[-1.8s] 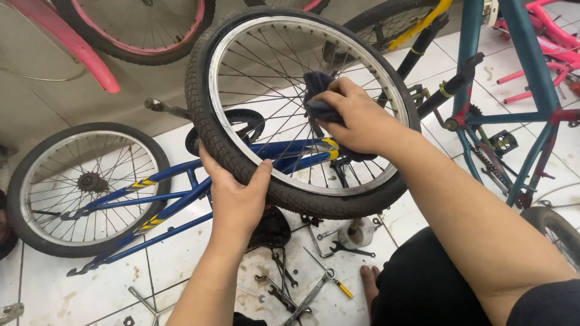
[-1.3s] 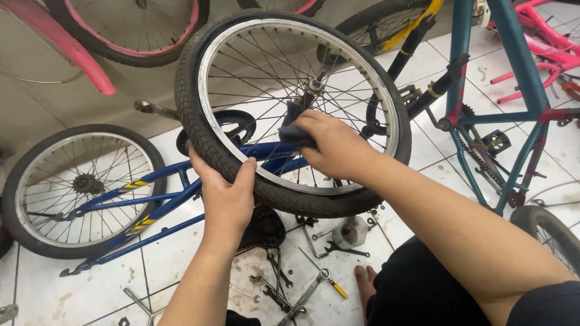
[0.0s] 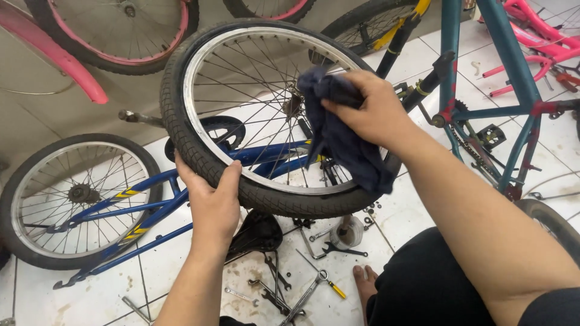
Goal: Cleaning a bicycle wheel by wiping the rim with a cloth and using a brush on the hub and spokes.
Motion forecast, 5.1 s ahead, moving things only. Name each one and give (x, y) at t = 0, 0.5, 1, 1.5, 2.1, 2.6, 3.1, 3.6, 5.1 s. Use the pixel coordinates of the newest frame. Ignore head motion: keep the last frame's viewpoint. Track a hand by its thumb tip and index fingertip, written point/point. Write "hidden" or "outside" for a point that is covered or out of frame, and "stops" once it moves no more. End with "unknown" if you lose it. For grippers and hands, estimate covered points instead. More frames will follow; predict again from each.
dark blue cloth: (343, 127) (359, 159) (338, 104) (364, 133) (381, 56) (349, 98) (320, 69) (348, 83) (306, 60)
right hand: (323, 106)/(329, 86) (360, 158)/(355, 150) (330, 104)/(322, 69) (368, 137)/(351, 118) (379, 56)/(407, 16) (382, 116)/(356, 107) (343, 99)/(322, 71) (381, 91)/(363, 71) (331, 74)/(318, 55)

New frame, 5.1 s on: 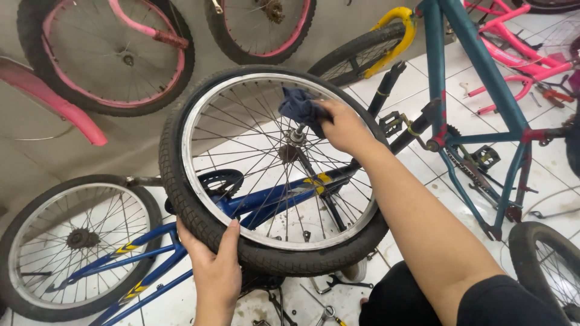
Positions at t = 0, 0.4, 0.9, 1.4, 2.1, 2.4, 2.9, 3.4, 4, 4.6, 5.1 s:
dark blue cloth: (301, 107) (332, 99) (355, 75) (342, 106) (351, 126) (354, 128) (377, 174) (347, 208) (323, 207) (261, 226) (265, 224)
left hand: (231, 222)/(181, 212) (231, 222)/(181, 215) (233, 222)/(179, 215) (239, 220)/(201, 211) (234, 217)/(212, 208) (231, 218)/(214, 209) (230, 217)/(214, 210) (229, 218)/(216, 212) (230, 213)/(204, 216) (224, 214)/(208, 213) (214, 214)/(198, 215)
right hand: (326, 120)/(313, 102) (348, 106)/(340, 89) (368, 73)/(363, 53) (361, 124)/(339, 106) (365, 132)/(364, 125) (368, 137)/(366, 131) (377, 171)/(389, 178) (354, 222)/(373, 224) (319, 239)/(321, 229) (240, 219)/(244, 208) (265, 241)/(248, 210)

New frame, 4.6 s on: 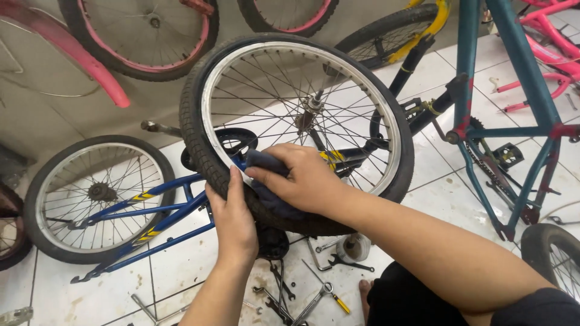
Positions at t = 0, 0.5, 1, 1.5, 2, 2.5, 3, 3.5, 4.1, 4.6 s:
dark blue cloth: (269, 181) (274, 180) (227, 141) (210, 79) (214, 121) (229, 79) (246, 60) (257, 30) (281, 47) (305, 47)
left hand: (235, 164)/(220, 168) (226, 163)/(210, 169) (226, 167)/(208, 165) (233, 174)/(211, 166) (238, 176)/(213, 166) (237, 174)/(210, 170) (237, 173)/(215, 171) (241, 172)/(214, 172) (247, 174)/(216, 181) (245, 173)/(216, 179)
right hand: (250, 171)/(255, 162) (272, 196)/(259, 165) (217, 155)/(218, 124) (207, 90)/(211, 71) (229, 143)/(207, 122) (230, 73)/(222, 60) (248, 59)/(246, 42) (262, 20)/(266, 2) (298, 42)/(287, 36) (321, 49)/(317, 42)

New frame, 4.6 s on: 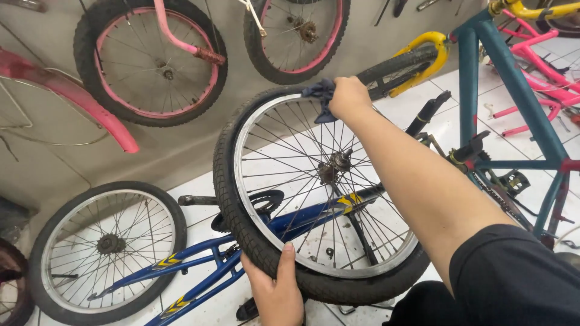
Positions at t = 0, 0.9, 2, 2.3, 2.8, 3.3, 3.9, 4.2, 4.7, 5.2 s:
bicycle wheel with silver rim and black tire: (324, 191) (325, 191) (326, 190) (326, 189) (325, 189) (323, 191) (326, 190) (333, 193) (338, 196) (338, 198)
dark blue cloth: (322, 98) (350, 107) (378, 121) (385, 132) (394, 137) (382, 135) (404, 154) (404, 159) (317, 213) (285, 229)
left hand: (285, 242)/(250, 243) (285, 243)/(253, 244) (284, 242)/(257, 242) (284, 242)/(252, 243) (286, 244)/(253, 242) (285, 244)/(253, 239) (284, 245)/(258, 240) (289, 245)/(263, 235) (277, 249)/(259, 232) (270, 252)/(262, 227)
right hand: (338, 100)/(333, 93) (364, 105)/(355, 102) (392, 125)/(391, 123) (398, 139)/(399, 138) (406, 149)/(406, 147) (409, 166)/(392, 143) (419, 185)/(420, 182) (419, 176)/(411, 166) (320, 229)/(320, 186) (305, 264)/(286, 234)

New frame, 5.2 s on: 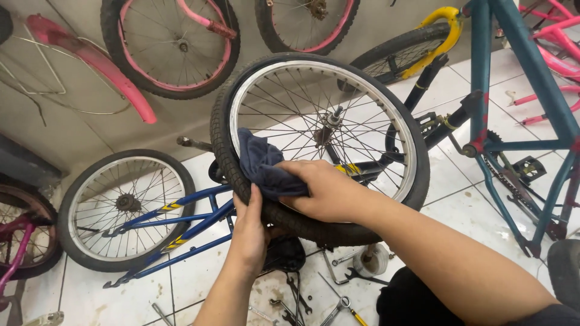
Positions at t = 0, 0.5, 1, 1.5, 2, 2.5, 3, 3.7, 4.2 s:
bicycle wheel with silver rim and black tire: (321, 146) (317, 148) (319, 147) (316, 146) (313, 143) (311, 144) (308, 145) stops
dark blue cloth: (267, 168) (296, 136) (235, 133) (225, 99) (230, 129) (248, 80) (259, 76) (261, 72) (281, 68)
left hand: (252, 185)/(251, 172) (276, 183)/(241, 178) (284, 195)/(232, 174) (283, 193)/(235, 175) (275, 189)/(227, 170) (274, 192)/(227, 175) stops
right hand: (283, 199)/(269, 174) (290, 146)/(296, 118) (238, 148)/(233, 126) (232, 112)/(229, 91) (242, 151)/(234, 128) (256, 83)/(252, 69) (269, 78)/(262, 71) (266, 63)/(263, 47) (299, 61)/(288, 47)

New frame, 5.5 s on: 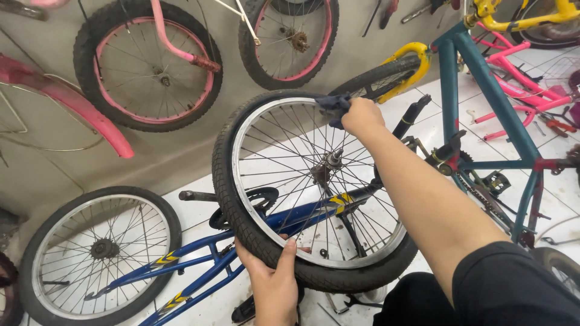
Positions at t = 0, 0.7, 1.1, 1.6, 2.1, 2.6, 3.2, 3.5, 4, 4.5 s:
dark blue cloth: (334, 108) (382, 106) (326, 152) (347, 128) (406, 126) (331, 155) (367, 133) (396, 172) (439, 220) (429, 220)
right hand: (355, 117)/(346, 115) (387, 116)/(394, 94) (343, 166)/(331, 156) (366, 132)/(373, 122) (412, 121)/(418, 110) (334, 172)/(328, 141) (389, 126)/(380, 119) (409, 136)/(413, 156) (418, 181)/(412, 199) (411, 189)/(403, 197)

